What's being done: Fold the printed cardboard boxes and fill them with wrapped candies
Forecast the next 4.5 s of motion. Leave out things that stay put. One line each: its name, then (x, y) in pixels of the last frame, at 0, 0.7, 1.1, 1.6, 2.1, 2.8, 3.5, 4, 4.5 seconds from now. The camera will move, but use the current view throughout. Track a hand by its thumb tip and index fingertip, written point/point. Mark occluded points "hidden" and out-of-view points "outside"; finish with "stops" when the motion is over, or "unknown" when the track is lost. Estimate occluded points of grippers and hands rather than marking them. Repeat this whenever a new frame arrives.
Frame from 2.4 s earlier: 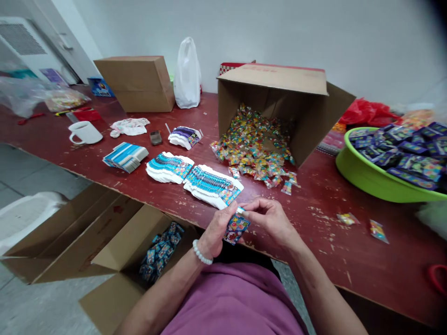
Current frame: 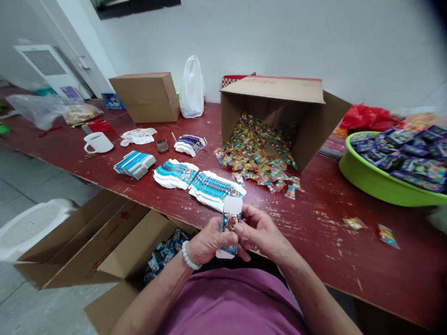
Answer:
blue printed candy box: (230, 226) (240, 225) (239, 233) (236, 237) (238, 234) (237, 234) (227, 234) (224, 211) (240, 235)
colorful wrapped candy: (291, 192) (291, 192) (291, 192) (291, 192) (291, 192) (291, 192) (294, 191) (247, 221) (247, 221)
left hand: (240, 237)/(248, 239) (240, 221)/(229, 199) (240, 221)/(237, 215) (239, 219)/(235, 208) (236, 212)/(247, 208) (241, 215)/(250, 210) (235, 229)/(232, 213) (224, 201)/(215, 194) (242, 247)/(246, 233)
right hand: (236, 228)/(229, 212) (245, 210)/(252, 197) (247, 212)/(244, 216) (247, 216)/(248, 219) (245, 216)/(246, 219) (246, 221)/(245, 228) (286, 194)/(287, 187) (255, 217)/(254, 213) (248, 214)/(250, 212)

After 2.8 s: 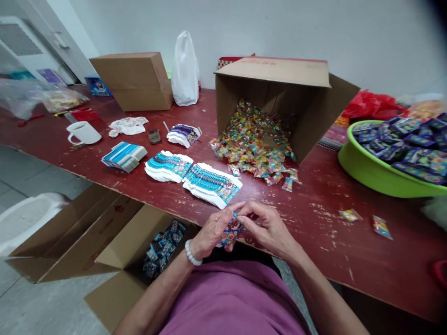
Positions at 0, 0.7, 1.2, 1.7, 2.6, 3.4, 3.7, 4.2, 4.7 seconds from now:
blue printed candy box: (230, 231) (220, 230) (218, 206) (234, 232) (221, 225) (223, 229) (224, 229) (216, 226) (157, 232)
colorful wrapped candy: (288, 184) (290, 183) (241, 217) (241, 217) hidden hidden hidden hidden hidden
left hand: (234, 211)/(245, 204) (228, 226)/(226, 208) (217, 196)/(208, 189) (236, 244)/(240, 228) (221, 209)/(231, 213) (223, 200)/(236, 208) (224, 202)/(239, 213) (216, 204)/(220, 205) (153, 219)/(152, 217)
right hand: (239, 218)/(239, 225) (282, 187)/(283, 180) (249, 213)/(249, 208) (242, 210)/(244, 207) (230, 213)/(232, 198) (230, 215)/(226, 214) (232, 212)/(228, 214) (211, 244)/(212, 208) (230, 194)/(237, 179)

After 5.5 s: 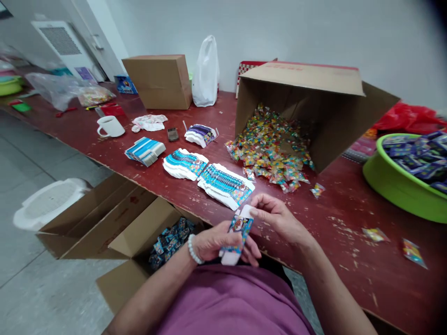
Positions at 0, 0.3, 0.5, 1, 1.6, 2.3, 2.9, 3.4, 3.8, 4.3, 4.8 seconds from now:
blue printed candy box: (237, 234) (242, 232) (240, 225) (252, 214) (251, 231) (246, 231) (238, 229) (245, 230) (245, 233) stops
left hand: (241, 235)/(258, 239) (247, 242)/(259, 237) (253, 233)/(257, 235) (255, 224)/(248, 207) (252, 219)/(246, 212) (247, 218)/(243, 214) (237, 203)/(252, 210) (243, 205)/(259, 217) (244, 207)/(259, 219) (244, 208)/(256, 227) (243, 207)/(259, 234)
right hand: (253, 210)/(254, 211) (254, 206)/(248, 199) (255, 215)/(246, 201) (259, 210)/(252, 207) (259, 210)/(255, 212) (255, 212)/(255, 210) (252, 218)/(247, 217) (253, 211)/(252, 213) (257, 210)/(253, 215) (255, 217)/(248, 212) (261, 220)/(253, 216)

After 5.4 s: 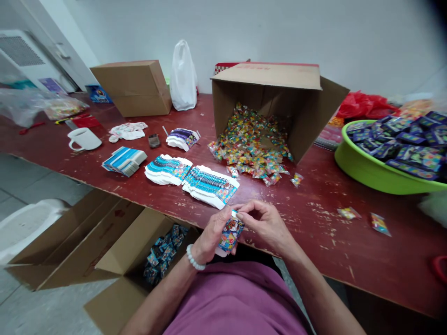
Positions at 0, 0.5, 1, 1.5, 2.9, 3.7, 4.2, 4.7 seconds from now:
blue printed candy box: (230, 234) (228, 233) (231, 224) (223, 219) (221, 228) (225, 233) (226, 233) (222, 225)
left hand: (231, 207)/(244, 206) (227, 207)/(241, 204) (238, 215)/(237, 206) (224, 212)/(220, 200) (223, 208)/(233, 208) (224, 205)/(237, 212) (226, 208)/(235, 217) (218, 206)/(225, 204)
right hand: (238, 214)/(241, 219) (236, 215)/(236, 219) (276, 184)/(275, 177) unknown

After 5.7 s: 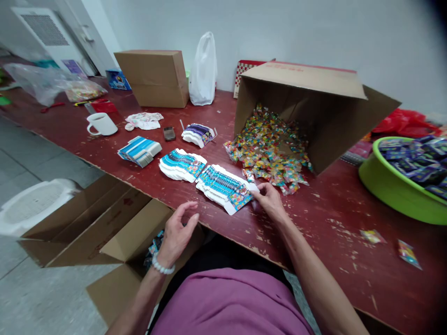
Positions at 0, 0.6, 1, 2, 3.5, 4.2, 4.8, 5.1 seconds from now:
blue printed candy box: (241, 197) (247, 239) (252, 235) (250, 242) (256, 246) (248, 244) (248, 243) (249, 237)
left hand: (198, 214)/(196, 204) (248, 253)/(263, 244) (261, 257)/(266, 251) (264, 256)/(257, 252) (257, 230)/(251, 225) (243, 211)/(257, 222) (247, 213)/(256, 216) (252, 222)/(253, 217)
right hand: (249, 190)/(256, 191) (257, 209)/(254, 208) (255, 227)/(252, 206) (256, 239)/(257, 229) (262, 221)/(257, 210) (258, 224)/(253, 226) (255, 224)/(249, 225) (262, 210)/(257, 209)

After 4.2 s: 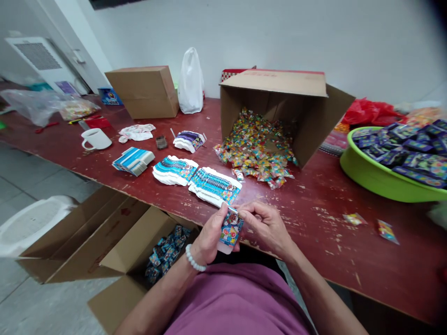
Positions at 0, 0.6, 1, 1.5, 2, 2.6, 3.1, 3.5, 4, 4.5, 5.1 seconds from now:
blue printed candy box: (230, 231) (230, 230) (233, 227) (206, 260) (228, 225) (234, 226) (225, 227) (224, 228) (225, 232) (228, 232) (222, 225)
colorful wrapped candy: (278, 183) (278, 183) (278, 183) (280, 182) (249, 202) (242, 220) hidden hidden hidden hidden hidden
left hand: (228, 204)/(243, 214) (230, 206)/(242, 209) (237, 214)/(240, 211) (206, 264)/(210, 248) (232, 229)/(234, 218) (238, 236)/(244, 220) (224, 206)/(234, 211) (227, 209)/(231, 207) (223, 204)/(235, 204) (225, 204)/(240, 205) (224, 204)/(233, 199)
right hand: (241, 214)/(237, 217) (238, 214)/(233, 217) (248, 203)/(244, 203) (281, 179)/(284, 181) (257, 199)/(259, 202) (248, 214)/(248, 220) (243, 215)/(239, 215) (232, 217)/(233, 216) (235, 216)/(231, 213) (230, 217)/(233, 220) (222, 243)/(222, 208)

